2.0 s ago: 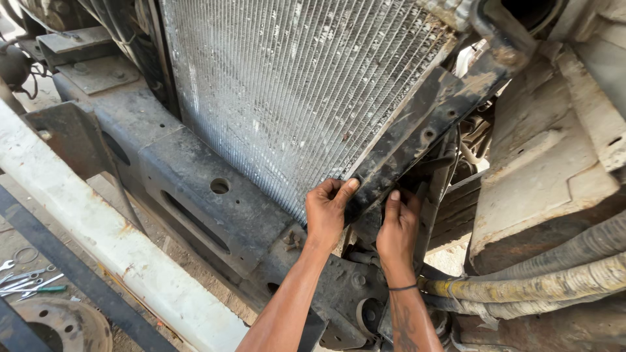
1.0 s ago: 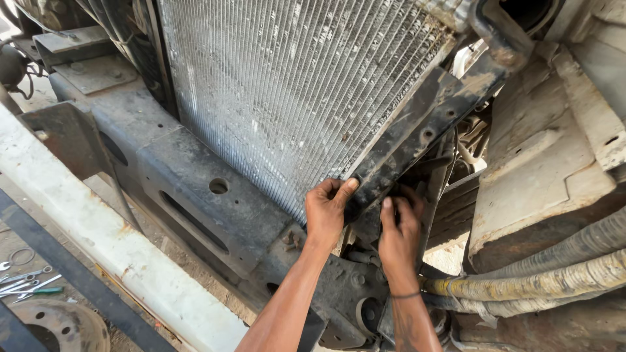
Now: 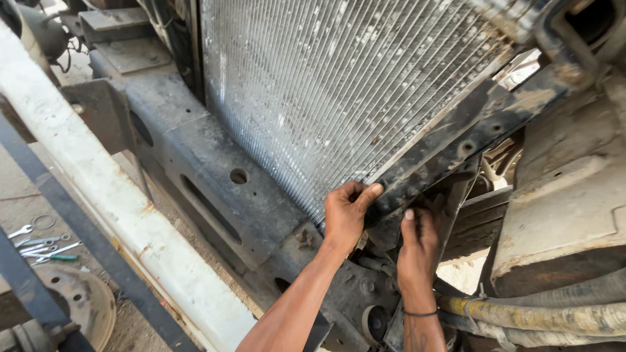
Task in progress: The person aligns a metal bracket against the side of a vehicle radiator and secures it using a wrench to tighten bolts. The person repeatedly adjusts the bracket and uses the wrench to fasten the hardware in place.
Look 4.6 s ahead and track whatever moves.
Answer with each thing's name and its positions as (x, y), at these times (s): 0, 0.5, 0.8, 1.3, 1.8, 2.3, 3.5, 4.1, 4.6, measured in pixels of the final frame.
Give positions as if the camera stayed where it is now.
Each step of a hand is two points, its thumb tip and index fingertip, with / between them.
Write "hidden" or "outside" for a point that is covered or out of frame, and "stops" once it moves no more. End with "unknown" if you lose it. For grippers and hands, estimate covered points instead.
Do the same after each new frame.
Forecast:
right hand: (409, 208)/(406, 200) (413, 209)/(407, 206) (408, 214)/(406, 209) (416, 207)/(407, 204) (417, 212)/(406, 202) (410, 208)/(404, 206) (300, 253)/(301, 246) (414, 219)/(415, 213) (409, 216)/(416, 208)

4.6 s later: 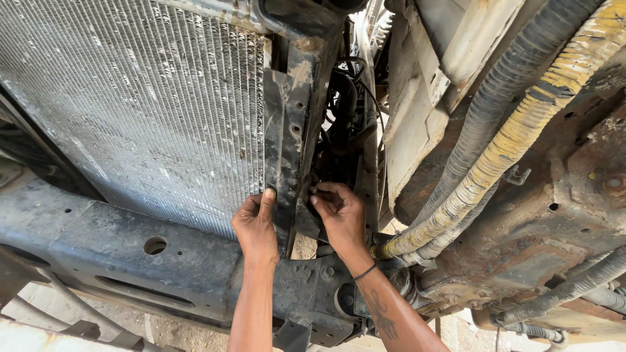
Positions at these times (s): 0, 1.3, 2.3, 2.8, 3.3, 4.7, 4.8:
right hand: (314, 198)/(317, 188) (311, 184)/(315, 203) (314, 179)/(315, 201) (317, 180)/(322, 209) (316, 176)/(323, 212) (315, 180)/(316, 204) (315, 177)/(317, 205)

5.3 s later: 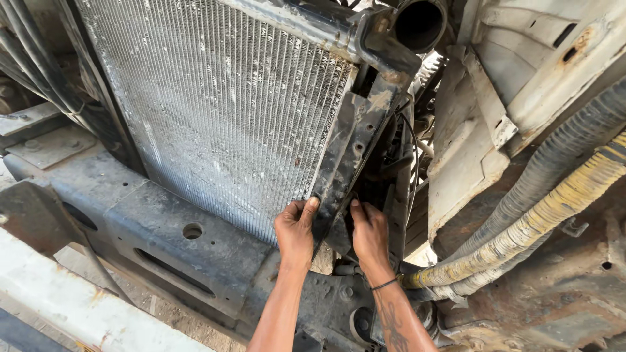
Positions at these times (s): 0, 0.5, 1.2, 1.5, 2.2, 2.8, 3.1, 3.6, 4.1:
left hand: (315, 198)/(318, 211) (312, 197)/(315, 209) (313, 200)/(316, 208) (313, 199)/(315, 210) (314, 207)/(312, 219) (309, 207)/(306, 221) (313, 201)/(314, 212) stops
right hand: (356, 199)/(350, 217) (357, 198)/(347, 215) (354, 199)/(352, 214) (354, 199)/(352, 211) (356, 203)/(352, 209) (353, 204)/(351, 212) (357, 198)/(354, 202) (357, 195)/(353, 200) (356, 196)/(354, 216)

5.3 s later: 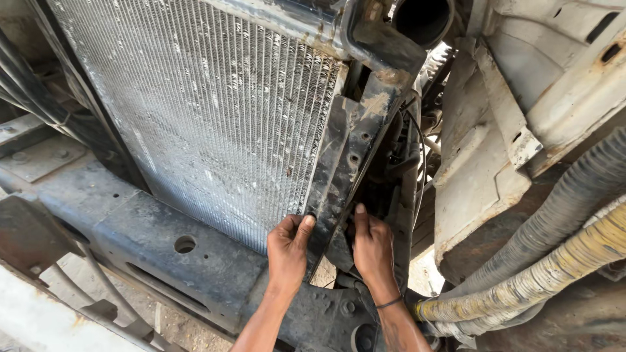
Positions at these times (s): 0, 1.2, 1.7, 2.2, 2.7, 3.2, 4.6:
right hand: (361, 205)/(356, 238) (359, 215)/(356, 234) (359, 212)/(353, 239) (358, 206)/(354, 234) (359, 201)/(354, 232) (357, 207)/(353, 220) (358, 202)/(351, 226)

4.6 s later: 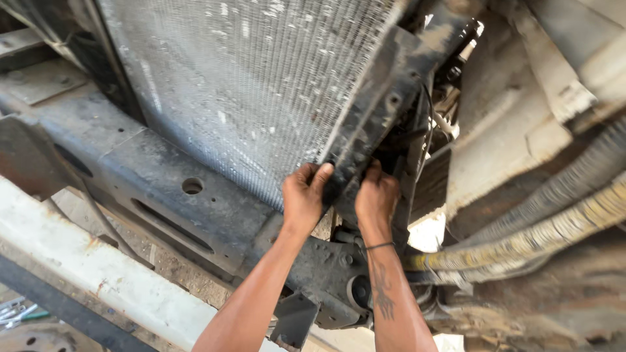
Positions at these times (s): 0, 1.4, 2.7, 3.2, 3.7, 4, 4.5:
small metal wrench: hidden (380, 194) (364, 187) (369, 179) (377, 181) stops
right hand: (376, 163)/(365, 188) (376, 198)/(383, 190) (362, 192)/(363, 193) (365, 190)/(362, 193) (363, 192)/(362, 201) (364, 188)/(362, 205) (367, 192)/(363, 201)

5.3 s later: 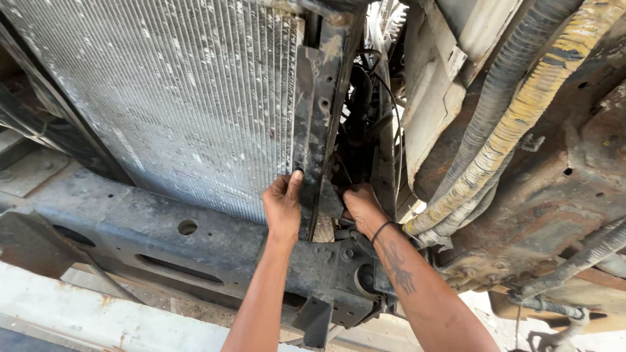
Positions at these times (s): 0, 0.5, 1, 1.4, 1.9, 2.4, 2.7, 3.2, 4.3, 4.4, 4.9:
left hand: (298, 172)/(299, 193) (300, 173)/(302, 192) (300, 174)/(305, 185) (299, 173)/(301, 192) (301, 176)/(302, 196) (299, 171)/(303, 187) (295, 178)/(304, 175) (304, 175)/(304, 189) (305, 179)/(307, 194) stops
right hand: (343, 196)/(337, 197) (345, 192)/(341, 198) (347, 198)/(343, 201) (346, 195)/(345, 202) (347, 196)/(345, 202) (343, 193)/(341, 198) (344, 192)/(342, 195) (352, 177)/(348, 182) (350, 197)/(353, 200) (350, 196)/(353, 199) (349, 188)/(348, 194)

